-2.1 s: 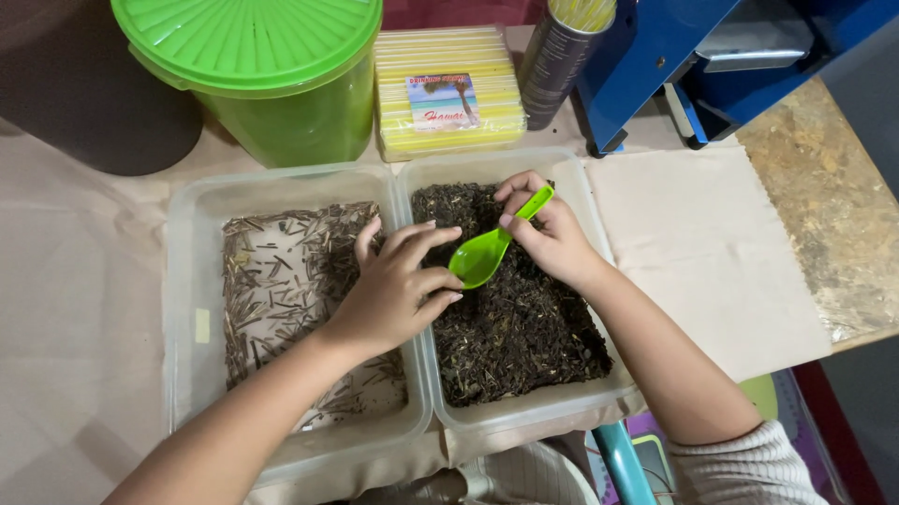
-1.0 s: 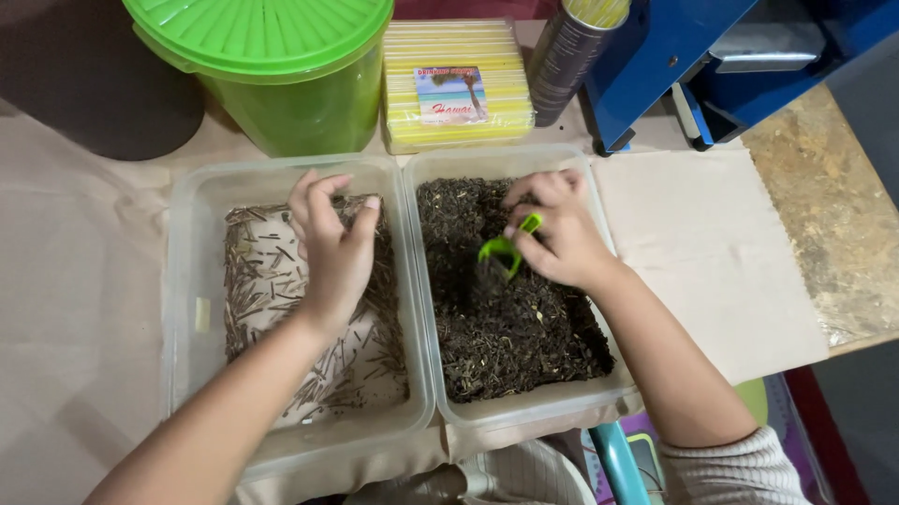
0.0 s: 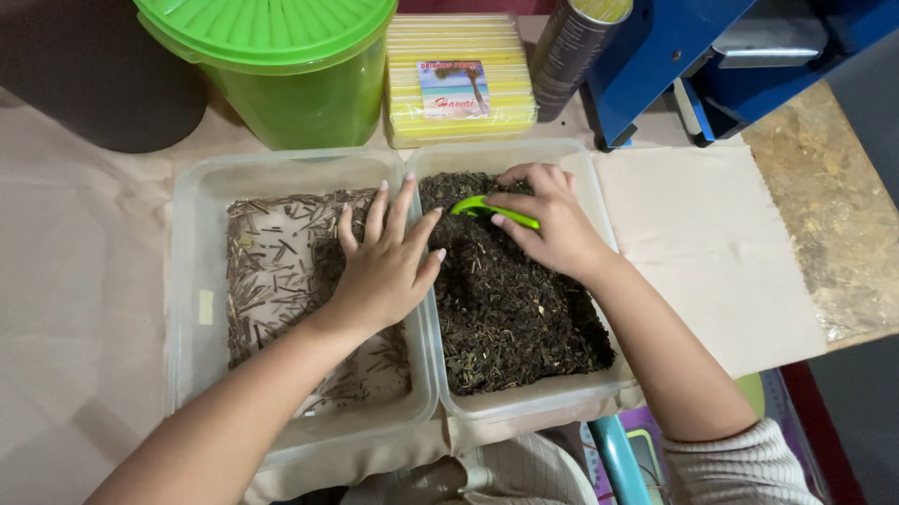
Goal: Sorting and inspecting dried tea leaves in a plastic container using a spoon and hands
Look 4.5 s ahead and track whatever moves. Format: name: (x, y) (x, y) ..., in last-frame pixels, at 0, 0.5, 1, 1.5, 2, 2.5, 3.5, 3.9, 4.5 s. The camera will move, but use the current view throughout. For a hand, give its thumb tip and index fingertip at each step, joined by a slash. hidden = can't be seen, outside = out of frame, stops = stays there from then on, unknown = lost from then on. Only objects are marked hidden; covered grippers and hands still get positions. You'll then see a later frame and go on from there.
green plastic spoon: (486, 208) (504, 254) (511, 192) (525, 179) (492, 299) (507, 216) (513, 187) (524, 174) (508, 203)
left hand: (440, 253)/(436, 215) (438, 253)/(442, 228) (437, 252)/(441, 229) (438, 252)/(441, 228) (439, 252)/(441, 227) (438, 253)/(438, 231) stops
right hand: (495, 220)/(487, 204) (498, 254)/(496, 260) (521, 189)/(513, 184) (527, 183)/(523, 166) (486, 281)/(476, 276) (506, 207)/(505, 200) (530, 188)/(521, 183) (530, 187)/(524, 175) (513, 204)/(510, 203)

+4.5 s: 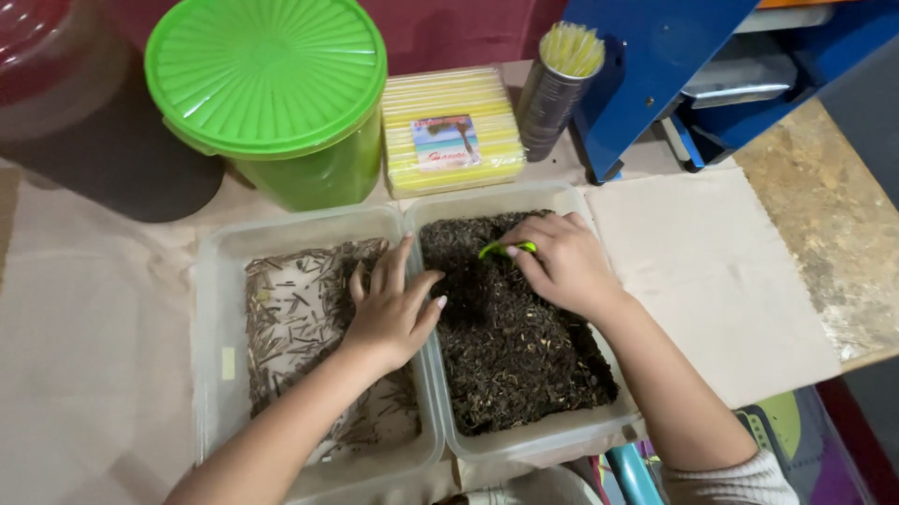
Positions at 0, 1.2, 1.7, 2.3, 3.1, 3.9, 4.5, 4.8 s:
green plastic spoon: (503, 247) (489, 351) (546, 262) (554, 261) (566, 265) (496, 300) (556, 310) (572, 373)
left hand: (442, 298)/(439, 279) (437, 296)/(434, 265) (436, 305)/(434, 269) (435, 304)/(434, 270) (436, 305)/(433, 271) (437, 305)/(434, 267) (437, 305)/(434, 264) (439, 306)/(437, 251)
right hand: (507, 248)/(505, 246) (504, 351)/(499, 348) (564, 257)/(554, 254) (566, 258)/(564, 254) (581, 277)/(578, 274) (522, 295)/(518, 293) (573, 306)/(578, 295) (578, 370)/(575, 361)

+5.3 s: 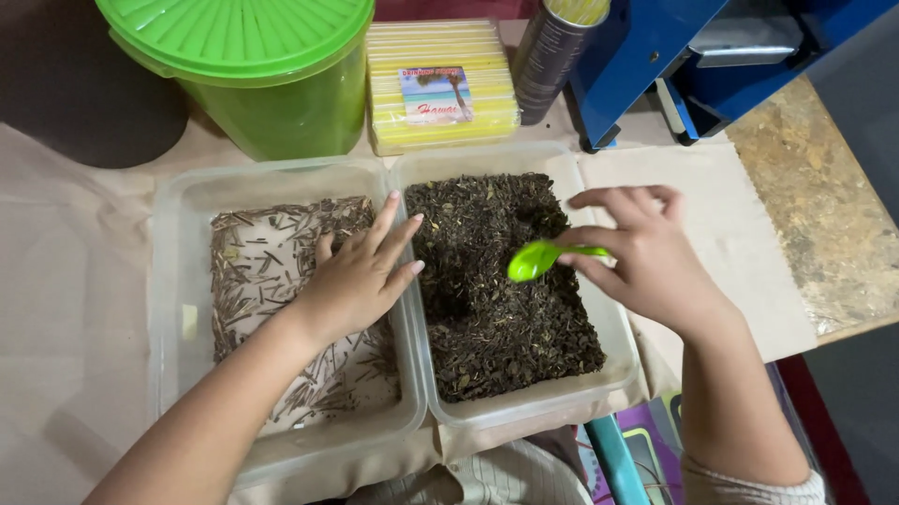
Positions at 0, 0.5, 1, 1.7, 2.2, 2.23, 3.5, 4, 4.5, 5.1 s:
green plastic spoon: (546, 257) (533, 198) (499, 198) (487, 212) (487, 219) (486, 220) (488, 240) (485, 200) (476, 211) (451, 202)
left hand: (421, 264)/(420, 208) (421, 265)/(418, 222) (420, 266)/(417, 223) (421, 264)/(419, 221) (417, 265)/(437, 224) (420, 266)/(442, 227) (437, 278)/(446, 275) (430, 258)/(427, 258) (362, 240)/(367, 225) (422, 275)/(401, 221)
right hand: (559, 265)/(554, 247) (555, 207)/(556, 193) (517, 198)/(520, 190) (505, 200)/(510, 197) (512, 193)/(513, 197) (509, 196)/(511, 199) (503, 210)/(504, 216) (503, 203)/(500, 187) (497, 216)/(502, 202) (480, 222)/(472, 206)

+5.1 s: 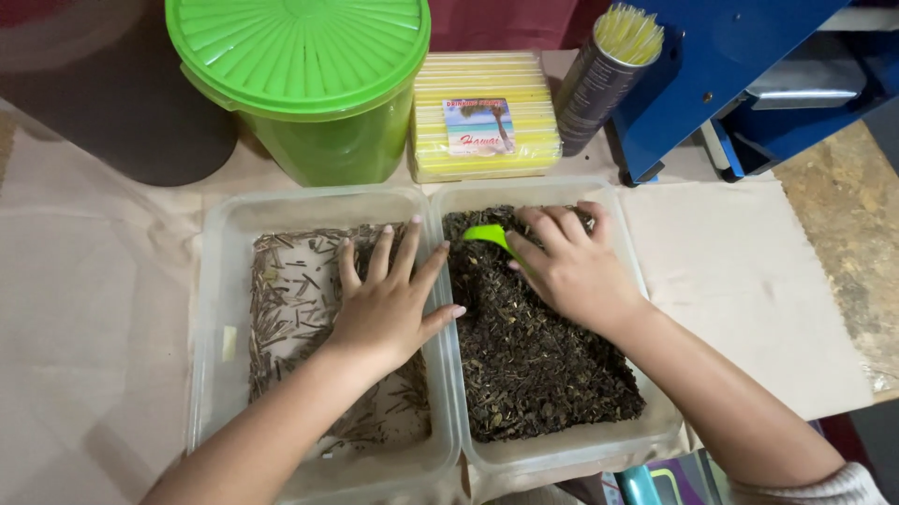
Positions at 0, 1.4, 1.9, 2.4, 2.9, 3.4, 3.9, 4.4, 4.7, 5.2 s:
green plastic spoon: (490, 236) (550, 335) (534, 220) (578, 333) (546, 264) (504, 232) (498, 233) (510, 234) (509, 244) (515, 239)
left hand: (459, 309)/(440, 252) (456, 312)/(444, 254) (458, 314)/(449, 258) (466, 321)/(450, 273) (460, 323)/(451, 273) (457, 316)/(447, 271) (466, 302)/(455, 265) (462, 288)/(477, 255) (465, 288)/(475, 276) (465, 298)/(483, 289)
right hand: (518, 256)/(511, 240) (571, 323)/(564, 324) (561, 232)/(561, 217) (604, 347)/(592, 333) (570, 266)/(567, 255) (528, 238)/(531, 227) (522, 224)/(522, 223) (531, 203)/(529, 210) (531, 207)/(527, 222) (538, 201)/(534, 216)

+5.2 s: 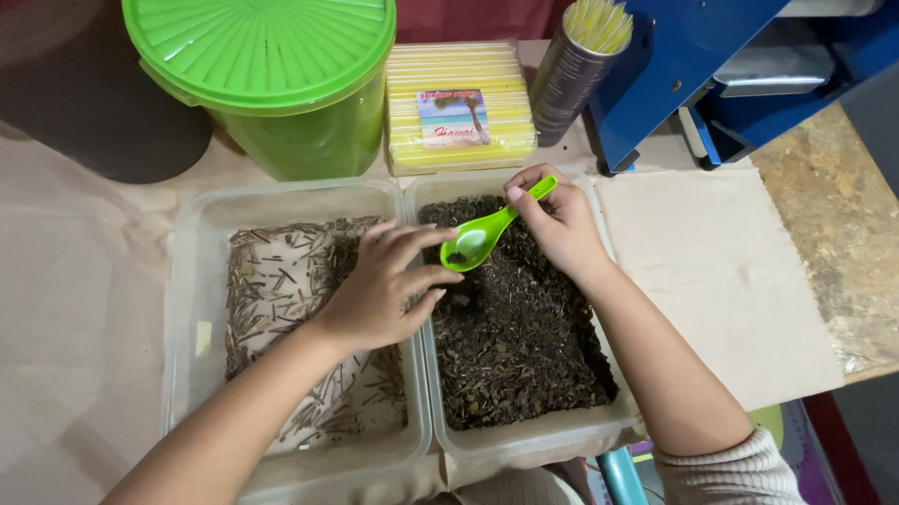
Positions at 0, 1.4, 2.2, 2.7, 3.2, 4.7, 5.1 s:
green plastic spoon: (490, 229) (470, 229) (479, 228) (481, 238) (495, 246) (502, 224) (495, 230)
left hand: (439, 288)/(457, 279) (424, 258)/(422, 244) (435, 256)/(423, 246) (449, 263)/(424, 273) (453, 275)/(435, 283) (450, 287)/(445, 254) (437, 275)/(431, 257)
right hand: (512, 190)/(509, 205) (479, 215)/(494, 214) (500, 201)/(510, 212) (504, 207)/(512, 221) (514, 215)/(531, 228) (519, 200)/(535, 207) (513, 204)/(523, 209)

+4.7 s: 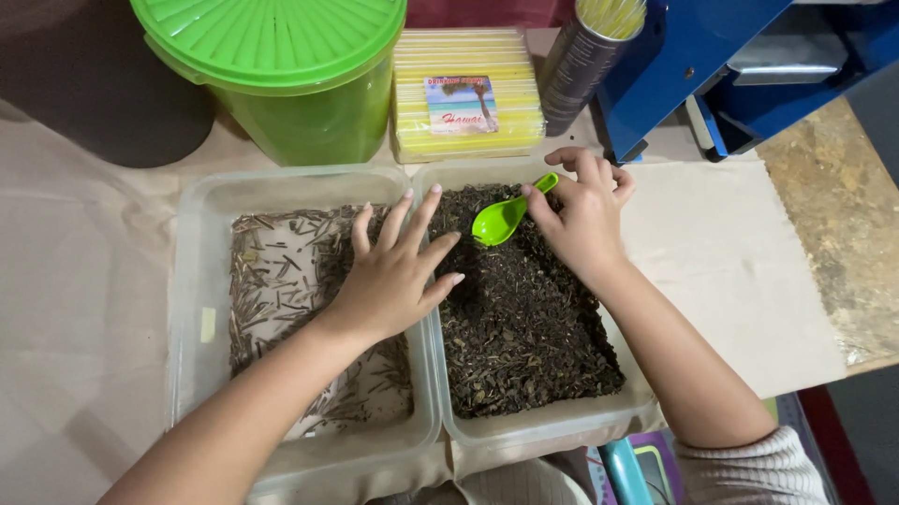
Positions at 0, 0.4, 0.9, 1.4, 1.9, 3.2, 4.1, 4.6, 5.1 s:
green plastic spoon: (510, 213) (503, 219) (491, 247) (483, 252) (490, 247) (501, 242) (505, 232) (491, 253) (482, 206)
left hand: (459, 275)/(453, 242) (446, 263)/(439, 244) (441, 262)/(431, 239) (439, 262)/(431, 237) (442, 262)/(440, 243) (459, 284)/(463, 282) (455, 248)/(444, 260) (388, 229)/(389, 216) (441, 264)/(427, 242)
right hand: (528, 188)/(544, 196) (523, 192)/(532, 198) (497, 220)/(525, 231) (490, 224)/(520, 237) (505, 218)/(525, 230) (520, 204)/(521, 215) (529, 195)/(525, 207) (486, 247)/(489, 245) (492, 206)/(498, 198)

